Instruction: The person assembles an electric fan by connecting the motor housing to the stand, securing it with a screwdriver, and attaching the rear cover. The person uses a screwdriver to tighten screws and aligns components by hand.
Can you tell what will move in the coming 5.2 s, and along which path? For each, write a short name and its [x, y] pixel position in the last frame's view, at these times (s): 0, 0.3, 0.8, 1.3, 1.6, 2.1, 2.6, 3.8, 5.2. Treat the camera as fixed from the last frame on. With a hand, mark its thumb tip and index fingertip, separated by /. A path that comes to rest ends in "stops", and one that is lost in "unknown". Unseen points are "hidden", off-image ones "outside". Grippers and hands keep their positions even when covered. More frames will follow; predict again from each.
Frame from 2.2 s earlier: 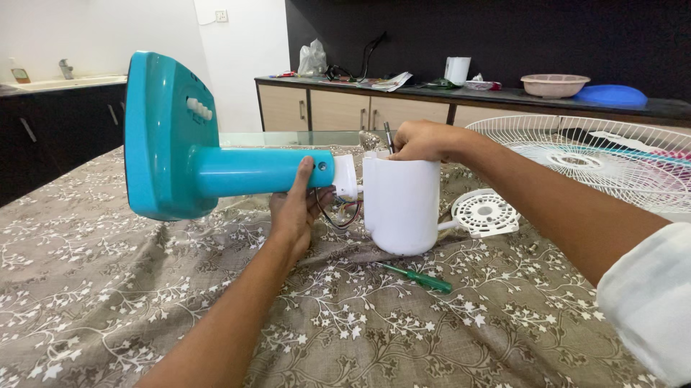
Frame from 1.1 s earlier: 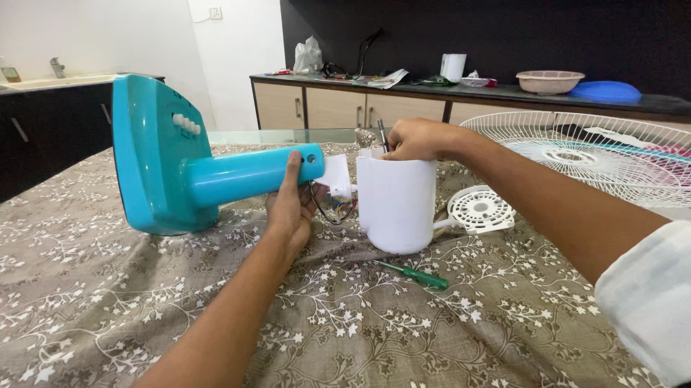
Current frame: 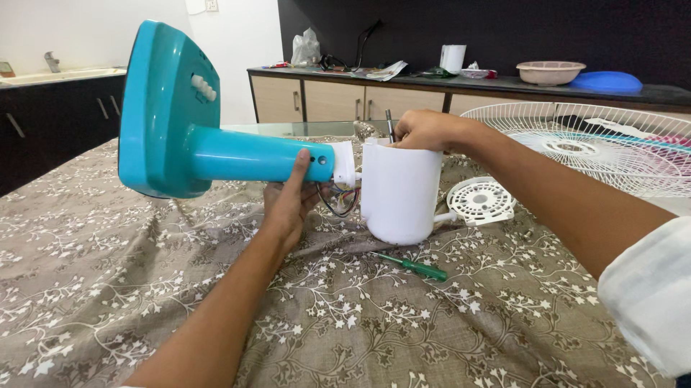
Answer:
teal fan stand with base: [192, 140] [190, 142] [189, 148] stops
right hand: [386, 150]/[403, 150] [387, 154]/[403, 154] [385, 154]/[404, 153] [388, 150]/[401, 152] [385, 150]/[399, 152] [387, 152]/[399, 149] [389, 150]/[399, 149] [398, 124]/[412, 123] [317, 161]/[313, 148]

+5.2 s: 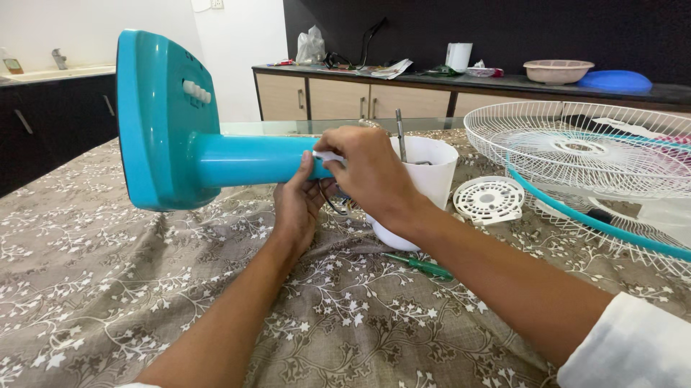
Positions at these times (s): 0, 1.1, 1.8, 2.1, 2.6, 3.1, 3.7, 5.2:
small white wing knob: [326, 156] [313, 154] [317, 158] [314, 158] [314, 164] [314, 156] hidden [315, 158]
right hand: [321, 160]/[317, 147] [309, 168]/[330, 165] [316, 171]/[309, 139] [321, 174]/[303, 143] [315, 173]/[308, 158] [306, 163]/[304, 147] [304, 146]/[325, 155] [418, 74]/[426, 79]

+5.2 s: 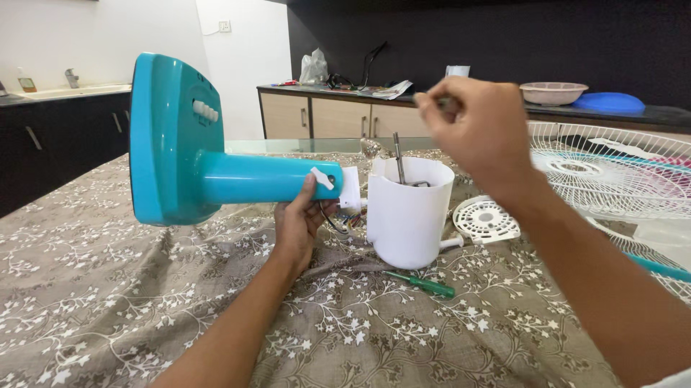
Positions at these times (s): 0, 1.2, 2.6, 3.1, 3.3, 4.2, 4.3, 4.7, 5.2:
teal fan stand with base: [204, 168] [202, 171] [206, 183] [206, 183] [206, 174] [230, 185] stops
left hand: [309, 177]/[316, 180] [309, 179]/[314, 178] [306, 178]/[317, 180] [307, 179]/[316, 179] [309, 179]/[313, 179] [322, 192]/[323, 205] [323, 193]/[325, 208] [325, 192]/[316, 207] [359, 219]/[336, 247]
right hand: [418, 100]/[426, 105] [520, 262]/[525, 242] [445, 180]/[441, 181] [410, 227]/[417, 208] [414, 221]/[420, 216] [422, 184]/[438, 234] [421, 184]/[442, 234] [428, 185]/[446, 220] [420, 183]/[402, 165]

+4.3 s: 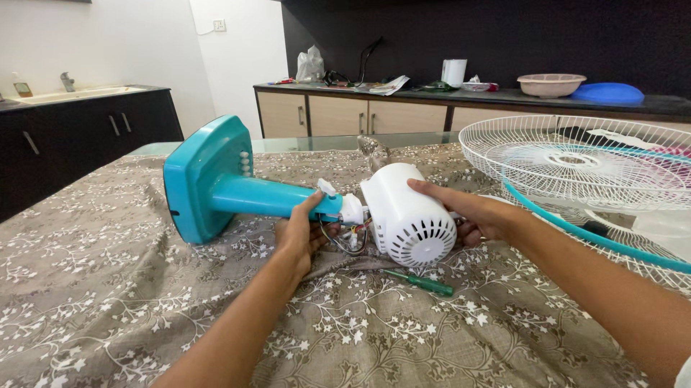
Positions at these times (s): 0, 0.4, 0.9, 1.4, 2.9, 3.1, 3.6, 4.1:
left hand: [319, 196]/[321, 210] [321, 195]/[313, 210] [355, 221]/[333, 250] [383, 226]/[386, 204] [374, 215]/[374, 206] stops
right hand: [416, 184]/[439, 234] [424, 184]/[443, 219] [415, 183]/[396, 166] [383, 214]/[387, 181] [389, 214]/[390, 201] [388, 218]/[387, 205] [387, 219]/[386, 203] [387, 219]/[387, 199]

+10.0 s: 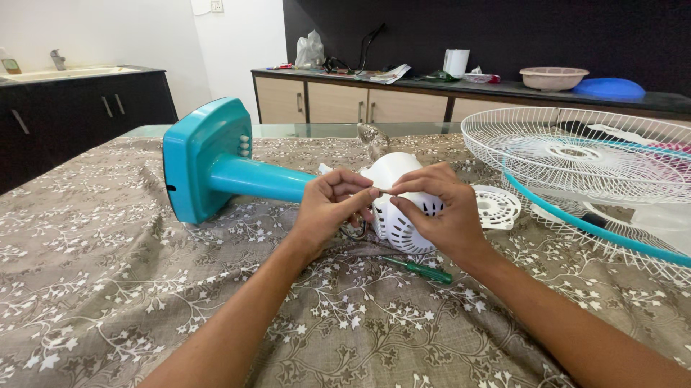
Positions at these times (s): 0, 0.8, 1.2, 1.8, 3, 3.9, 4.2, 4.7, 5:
left hand: [372, 193]/[369, 188] [370, 196]/[365, 190] [370, 196]/[367, 190] [359, 181]/[364, 177] [323, 210]/[327, 208] [325, 211]/[331, 201] [325, 210]/[331, 200] [317, 208]/[326, 198] [317, 200]/[328, 198]
right hand: [392, 203]/[393, 189] [393, 200]/[389, 186] [393, 201]/[390, 186] [398, 201]/[395, 185] [344, 175]/[335, 166] [337, 175]/[334, 166] [341, 178]/[337, 168] [340, 184]/[338, 175] [340, 184]/[339, 173]

